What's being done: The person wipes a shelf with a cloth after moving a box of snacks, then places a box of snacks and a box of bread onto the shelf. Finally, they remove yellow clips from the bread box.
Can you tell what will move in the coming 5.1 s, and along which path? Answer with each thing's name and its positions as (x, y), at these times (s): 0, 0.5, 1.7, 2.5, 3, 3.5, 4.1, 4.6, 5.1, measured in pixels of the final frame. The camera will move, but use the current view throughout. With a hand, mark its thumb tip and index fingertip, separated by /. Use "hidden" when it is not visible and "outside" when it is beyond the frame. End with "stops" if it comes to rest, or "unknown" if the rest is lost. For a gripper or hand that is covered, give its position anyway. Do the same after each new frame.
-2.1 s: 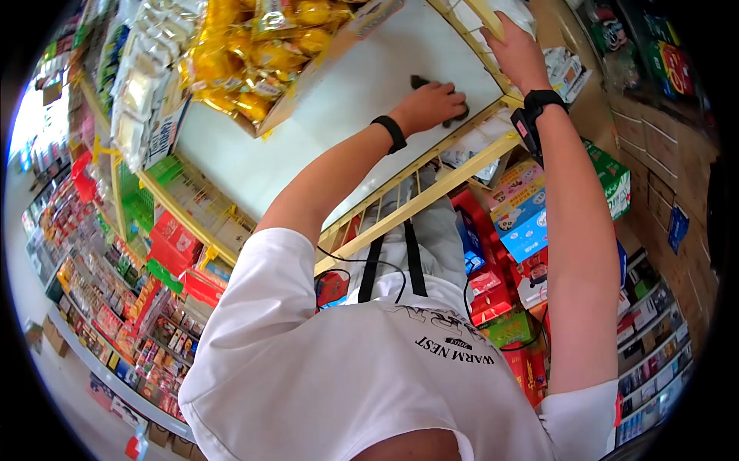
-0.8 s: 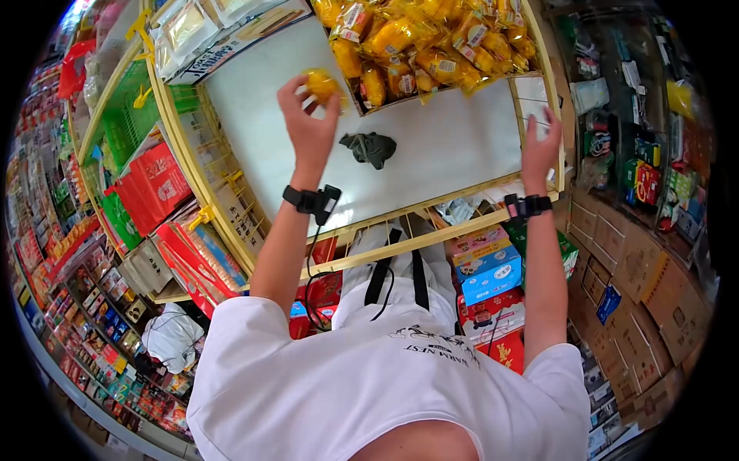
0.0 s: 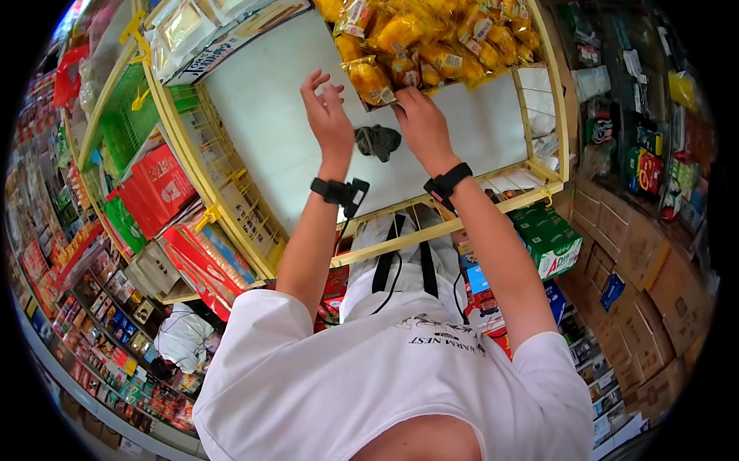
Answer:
dark green cloth: (378, 141) (378, 141) (378, 141) (378, 141) (378, 141) (380, 141) (419, 45) (395, 39) (384, 38)
cardboard box of yellow snack packets: (430, 41) (410, 64) (419, 62) (284, 83) (261, 91) (271, 87) stops
yellow wrapped snack packet: (369, 81) (343, 124) (362, 122) (213, 166) (195, 161) (203, 164) hidden hidden hidden
left hand: (325, 76)/(316, 64) (310, 83)/(311, 78) (337, 109)/(314, 86) (208, 156)/(199, 138) (189, 159)/(179, 139) (378, 164)/(391, 140) (437, 60)/(429, 38) (411, 44)/(413, 31) (399, 45)/(398, 24)
right hand: (398, 107)/(396, 94) (381, 154)/(373, 141) (517, 45)/(514, 40) (390, 39)/(401, 46) (347, 57)/(360, 64) (526, 43)/(531, 28) (472, 99)/(477, 54) unknown

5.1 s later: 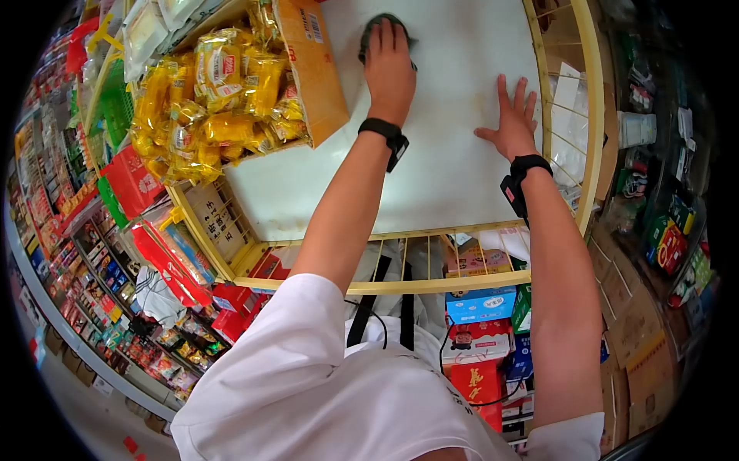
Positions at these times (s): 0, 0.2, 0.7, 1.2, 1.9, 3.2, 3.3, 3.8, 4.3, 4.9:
dark green cloth: (386, 37) (352, 18) (353, 19) (367, 25) (375, 33) (375, 15) (345, 10) (344, 9) (364, 17) (377, 39)
left hand: (394, 50)/(396, 22) (362, 26)/(353, 4) (364, 20)/(352, 2) (380, 36)/(377, 13) (391, 37)/(387, 13) (385, 17)/outside (371, 20)/outside (359, 12)/outside (385, 15)/outside (392, 50)/(391, 23)
right hand: (483, 130)/(500, 73) (483, 131)/(501, 74) (452, 95)/(468, 35) (421, 73)/(407, 16) stops

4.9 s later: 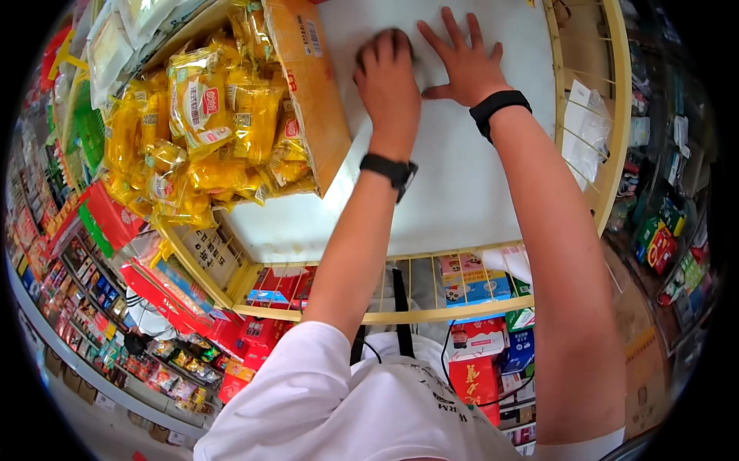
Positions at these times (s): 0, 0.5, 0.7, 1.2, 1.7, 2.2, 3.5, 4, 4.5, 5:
dark green cloth: (385, 51) (353, 47) (371, 81) (379, 84) (378, 83) (354, 38) (464, 38) (441, 34) (466, 11) (520, 2)
left hand: (402, 66)/(404, 33) (378, 48)/(375, 22) (386, 92)/(382, 61) (393, 100)/(390, 63) (388, 98)/(389, 63) (375, 32)/(365, 3) (485, 44)/(505, 27) (447, 40)/(471, 22) (469, 25)/(494, 13) (516, 12)/(535, 8)

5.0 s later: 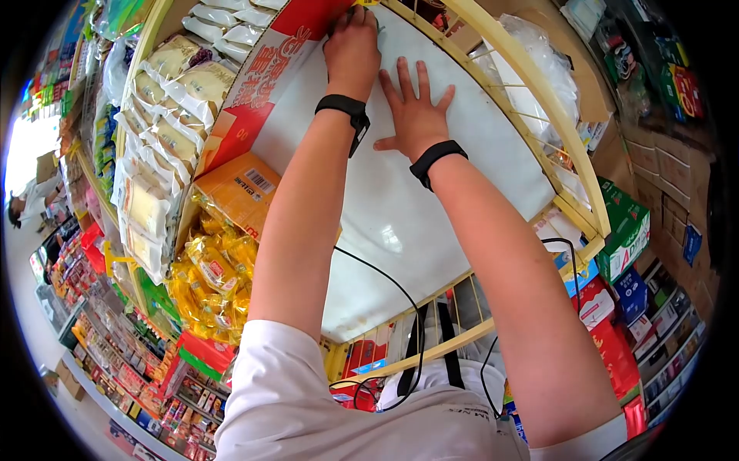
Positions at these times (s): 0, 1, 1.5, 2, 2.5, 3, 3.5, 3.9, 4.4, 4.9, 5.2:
dark green cloth: (358, 25) (379, 22) (410, 72) (419, 83) (391, 52) (379, 77) (409, 87) (354, 70) (364, 77) (359, 77) (400, 169)
left hand: (364, 35)/(372, 17) (377, 19)/(389, 1) (421, 79)/(440, 53) (432, 89)/(455, 67) (399, 60)/(417, 38) (413, 66)/(418, 46) (422, 81)/(432, 53) (367, 72)/(377, 45) (386, 86)/(395, 61) (374, 86)/(386, 59) (413, 175)/(429, 150)
right hand: (383, 142)/(385, 71) (426, 160)/(445, 94) (445, 175)/(450, 107) stops

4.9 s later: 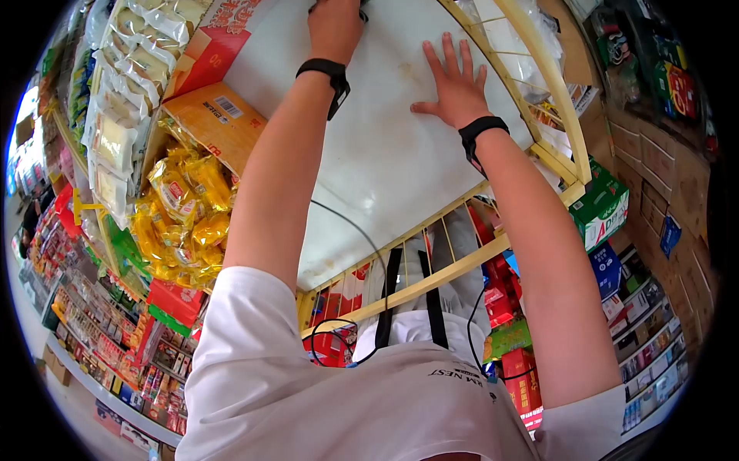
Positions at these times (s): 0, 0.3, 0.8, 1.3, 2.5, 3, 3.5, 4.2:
dark green cloth: (339, 8) (373, 96) (339, 70) (322, 96) (281, 110) (307, 116) (319, 136) (321, 131)
left hand: (354, 17)/outside (387, 104)/(405, 79) (345, 81)/(356, 49) (332, 104)/(327, 76) (288, 120)/(273, 94) (316, 126)/(304, 98) (320, 144)/(306, 120) (329, 142)/(316, 115)

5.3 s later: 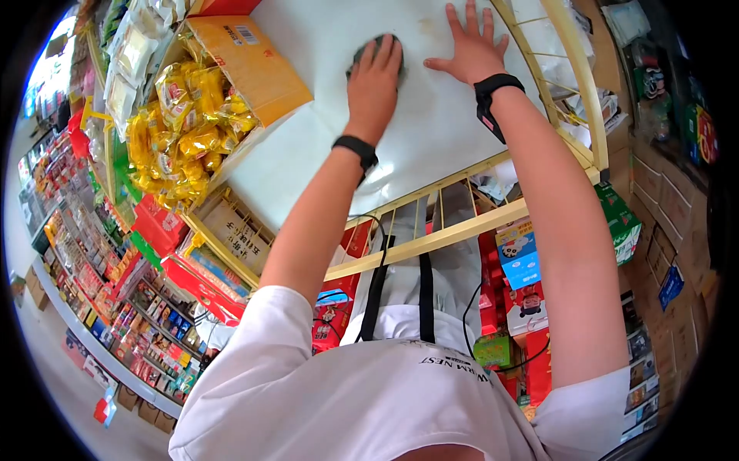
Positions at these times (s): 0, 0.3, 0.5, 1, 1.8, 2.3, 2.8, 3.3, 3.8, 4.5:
dark green cloth: (378, 59) (376, 56) (390, 65) (382, 26) (406, 27) (405, 32) outside outside outside outside
left hand: (384, 69)/(397, 39) (392, 61)/(409, 34) (388, 76)/(413, 50) (402, 35)/(421, 12) (409, 43)/(430, 19) (413, 46)/(429, 21) outside outside outside outside

